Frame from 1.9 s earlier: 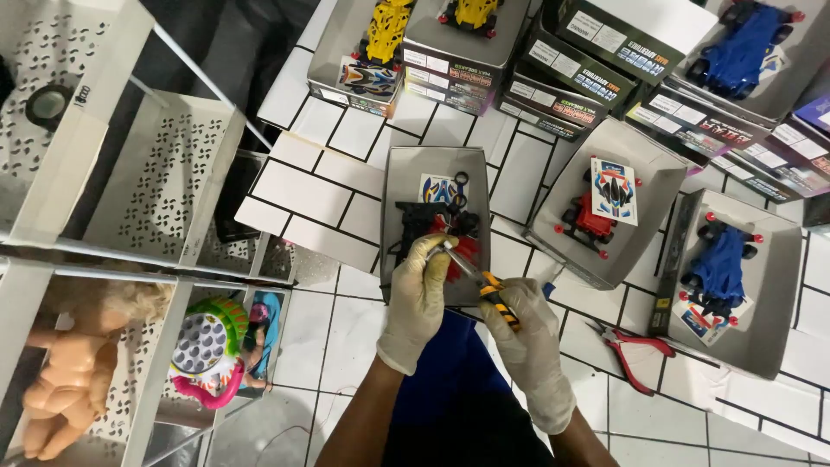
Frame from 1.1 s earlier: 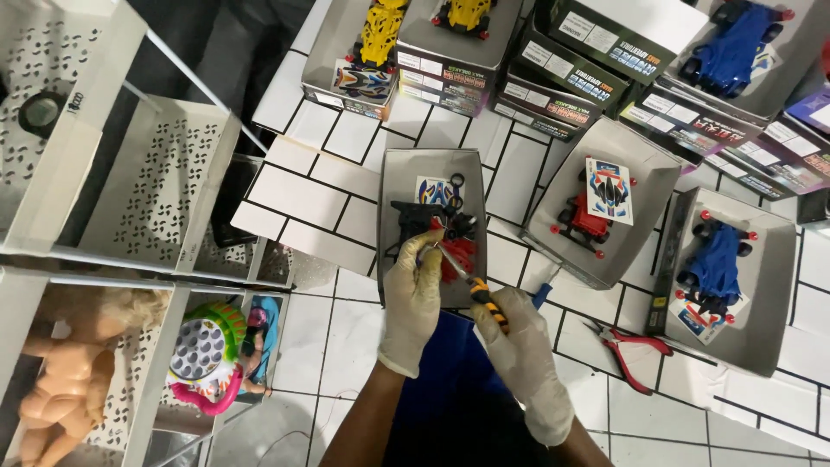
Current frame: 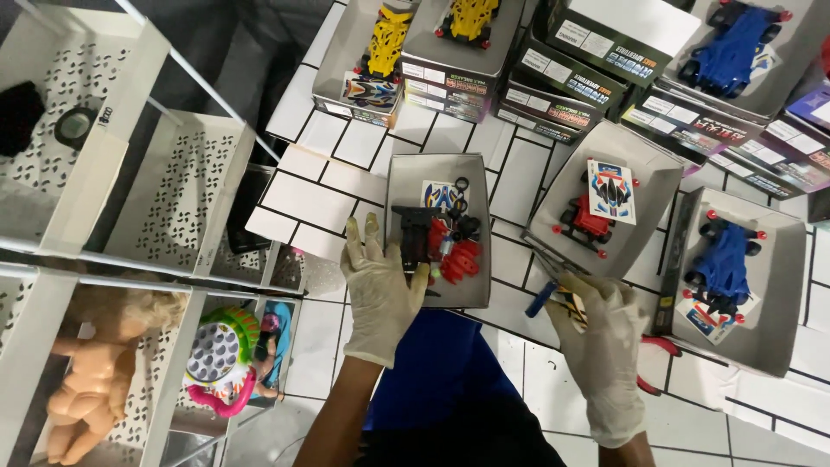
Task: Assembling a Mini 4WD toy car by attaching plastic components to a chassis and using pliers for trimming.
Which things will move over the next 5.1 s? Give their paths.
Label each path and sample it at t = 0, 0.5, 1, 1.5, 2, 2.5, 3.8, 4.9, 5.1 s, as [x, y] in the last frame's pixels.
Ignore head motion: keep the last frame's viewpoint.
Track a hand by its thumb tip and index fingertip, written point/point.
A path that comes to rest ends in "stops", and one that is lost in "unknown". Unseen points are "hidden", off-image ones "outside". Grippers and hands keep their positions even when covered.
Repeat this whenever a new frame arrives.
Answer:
yellow-handled pliers: [562, 288] [577, 294] stops
black car chassis: [415, 237] [425, 236] [419, 232] [411, 231] [418, 226] [419, 235] [434, 234] [438, 231] [445, 232]
left hand: [427, 264]/[393, 251] [416, 258]/[403, 256] [422, 256]/[406, 251] [426, 257]/[415, 239] [429, 256]/[415, 235] [420, 259]/[412, 239] [432, 265]/[425, 243] [435, 261]/[428, 242] [430, 263]/[424, 251]
right hand: [549, 304]/[565, 280] [444, 282]/[443, 262] [430, 270]/[440, 253] [438, 262]/[439, 254] [442, 257]/[444, 257] [468, 254]/[461, 230] [442, 263]/[440, 262] stops

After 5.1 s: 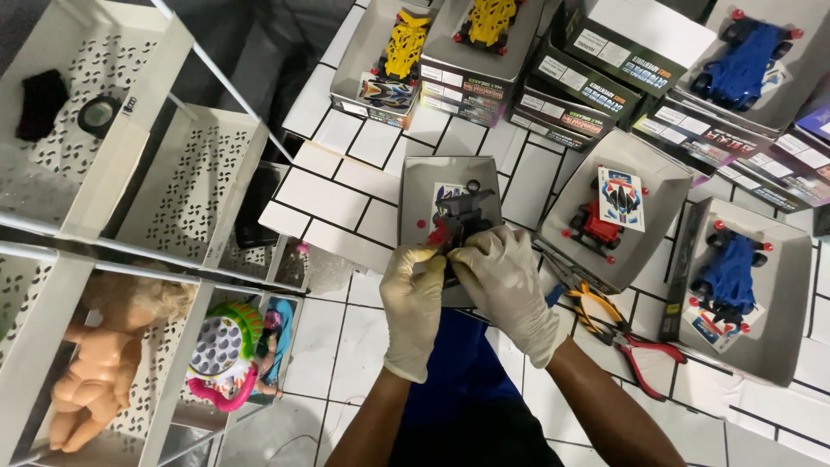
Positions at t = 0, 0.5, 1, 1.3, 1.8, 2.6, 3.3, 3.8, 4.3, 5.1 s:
black car chassis: [462, 228] [452, 232] [424, 236] [433, 247] [437, 257] [441, 256] [437, 260] [432, 263] [435, 267] [436, 251]
left hand: [440, 261]/[434, 249] [436, 267]/[430, 265] [422, 260]/[415, 257] [422, 270]/[412, 257] [446, 281]/[432, 243] [459, 269]/[440, 241] [442, 259]/[432, 231] [425, 262]/[420, 228] [438, 269]/[429, 236] [434, 252]/[422, 223]
right hand: [454, 258]/[456, 261] [461, 268]/[459, 269] [473, 265]/[475, 249] [459, 247]/[461, 233] [439, 248]/[444, 233] [446, 257]/[442, 235] [462, 241]/[456, 226] [471, 240]/[468, 217] [449, 240]/[455, 239] [491, 244]/[488, 230]

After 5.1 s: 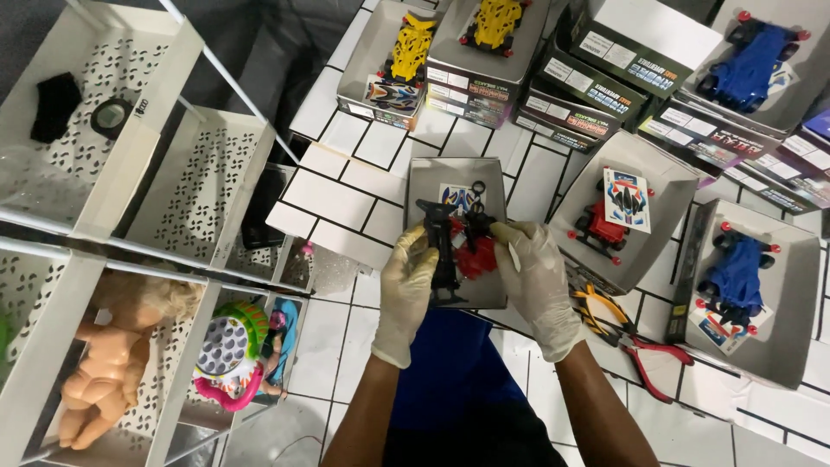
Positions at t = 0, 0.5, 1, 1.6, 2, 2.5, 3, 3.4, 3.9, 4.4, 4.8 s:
black car chassis: [442, 252] [426, 236] [428, 245] [445, 235] [446, 242] [446, 247] [451, 257] [457, 255] [445, 257] [445, 256] [450, 249]
red car body shell: [475, 257] [453, 237] [468, 242] [468, 242] [468, 242] [474, 240] [471, 244] [469, 243] [459, 246] [456, 242] [460, 234]
left hand: [440, 253]/[429, 224] [415, 235]/[407, 204] [411, 243]/[416, 235] [449, 259]/[444, 238] [410, 250]/[405, 231] [410, 247]/[407, 231] [412, 241]/[409, 231] [407, 241]/[404, 236] [404, 235]/[397, 229] [401, 235]/[394, 213] [395, 226]/[393, 219]
right hand: [497, 245]/[494, 231] [463, 257]/[458, 235] [488, 225]/[483, 206] [482, 239]/[478, 222] [498, 247]/[508, 212] [503, 235]/[504, 220] [498, 237]/[513, 218] [498, 233]/[517, 213] [500, 232]/[505, 210] [492, 235]/[502, 211] [506, 220]/[508, 200]

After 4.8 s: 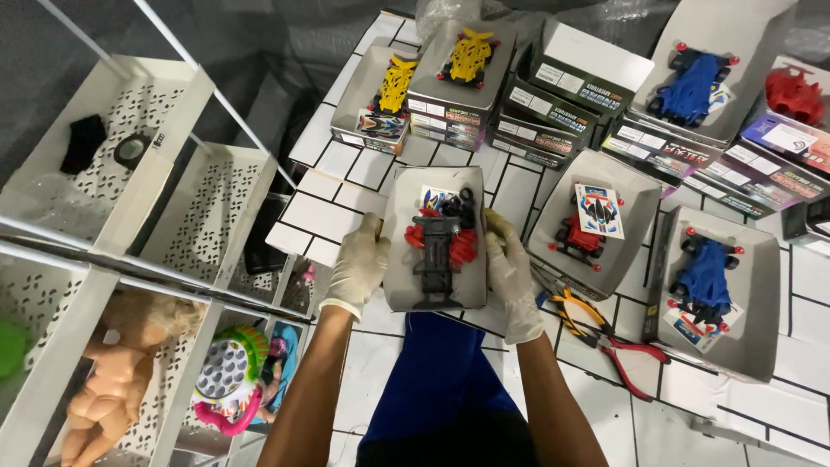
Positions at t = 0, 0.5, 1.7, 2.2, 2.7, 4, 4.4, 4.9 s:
black car chassis: [437, 259] [415, 272] [404, 273] [403, 271] [402, 267] [400, 255] [403, 255] [389, 233]
gray box tray of loose car parts: [436, 239] [420, 252] [414, 254] [413, 252] [414, 249] [394, 237] [398, 241] [383, 238]
box lid with blue car artwork: hidden hidden hidden hidden hidden [497, 239] [476, 227] [457, 217]
red car body shell: [444, 243] [429, 254] [418, 258] [418, 256] [416, 255] [406, 245] [407, 249] [375, 245]
left hand: [386, 240]/[384, 234] [367, 239]/[368, 235] [393, 192]/[386, 191] [409, 197]/[402, 193] [415, 179]/[411, 183] [347, 188]/[346, 193] [364, 182]/[355, 192] [459, 235]/[433, 208]
right hand: [486, 230]/[488, 213] [477, 171]/[468, 166] [450, 189]/[453, 187] [450, 189]/[452, 182] [460, 186]/[455, 184] [512, 145]/[521, 141] [468, 137]/[478, 127] [487, 183]/[486, 158]

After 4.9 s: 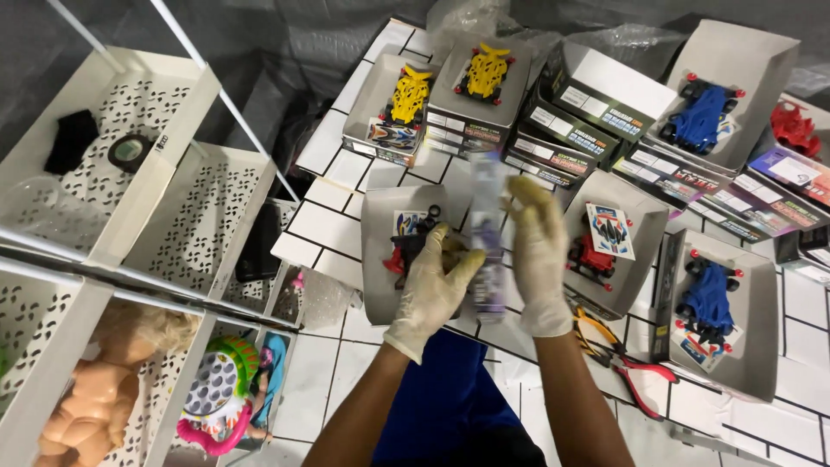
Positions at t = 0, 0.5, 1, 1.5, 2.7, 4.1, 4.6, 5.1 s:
box lid with blue car artwork: [486, 239] [425, 241] [408, 234] [409, 260] [409, 268] outside outside outside
gray box tray for the red car: [610, 244] [610, 244] [610, 244] [610, 244] [610, 244] [610, 244] [610, 244] [589, 251]
assembled red toy car: [595, 254] [595, 254] [595, 254] [595, 254] [595, 254] [595, 254] [595, 254] [575, 263]
red, blue and black sticker sheet: [611, 232] [611, 232] [611, 232] [611, 232] [611, 232] [611, 232] [611, 232] [590, 241]
left hand: [486, 257]/[456, 227] [414, 259]/[379, 236] [381, 241]/[358, 235] [383, 279]/[348, 253] [405, 356]/[375, 301] [530, 316]/[523, 286] [558, 255]/[540, 260] [523, 277]/[514, 277]
right hand: [526, 208]/[520, 180] [458, 279]/[468, 244] [445, 246]/[451, 219] [447, 280]/[457, 245] [441, 351]/[451, 287] outside [827, 419]/outside [590, 321]/[607, 287]

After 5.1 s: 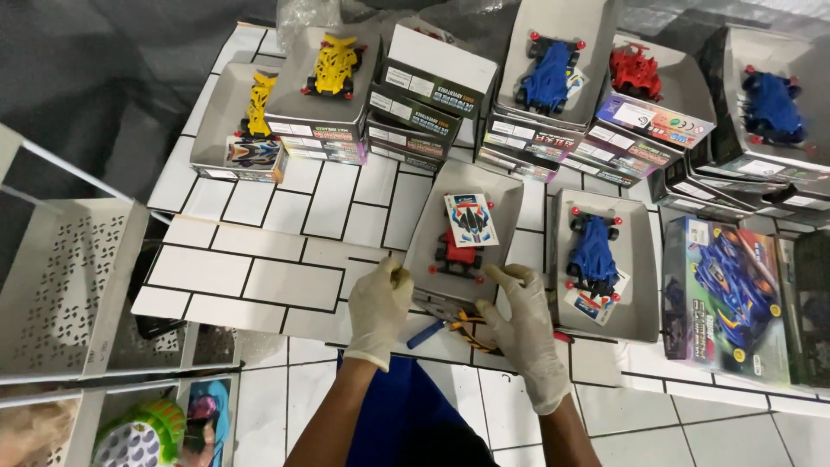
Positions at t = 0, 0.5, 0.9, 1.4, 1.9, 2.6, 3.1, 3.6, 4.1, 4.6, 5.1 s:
yellow-handled pliers: [464, 320] [464, 320] [464, 320] [457, 309] [451, 298] [482, 300] [441, 300] [469, 271] [468, 287] stops
gray box tray for the red car: [464, 233] [463, 236] [471, 237] [448, 270] [361, 278] stops
assembled red toy car: [462, 246] [461, 247] [471, 239] [451, 256] [360, 269] [365, 269] [364, 261] [367, 298] [366, 308] [356, 298] [365, 288]
red, blue and black sticker sheet: [471, 221] [472, 222] [479, 216] [463, 233] [363, 241] [364, 244] [360, 238] [369, 275] [365, 270] [373, 235] [372, 241]
small blue screwdriver: [425, 335] [425, 335] [425, 335] [425, 335] [458, 335] hidden hidden [477, 336] stops
left hand: [406, 274]/[400, 275] [418, 277]/[405, 291] [418, 272]/[417, 270] [382, 318]/[385, 298] [312, 343]/[306, 327] [369, 307]/[346, 276] [370, 279]/[353, 253] [368, 313]/[354, 280] [365, 327]/[344, 297] [352, 332]/[337, 315] [370, 304]/[334, 270]
right hand: [478, 304]/[487, 266] [481, 296]/[492, 261] [501, 330]/[534, 290] [492, 329]/[497, 306] [473, 309]/[481, 283] [396, 301]/[404, 268] [442, 324]/[441, 285] [467, 281]/[475, 253] [388, 278]/[389, 278] [400, 241]/[399, 234] [398, 261]/[406, 251]

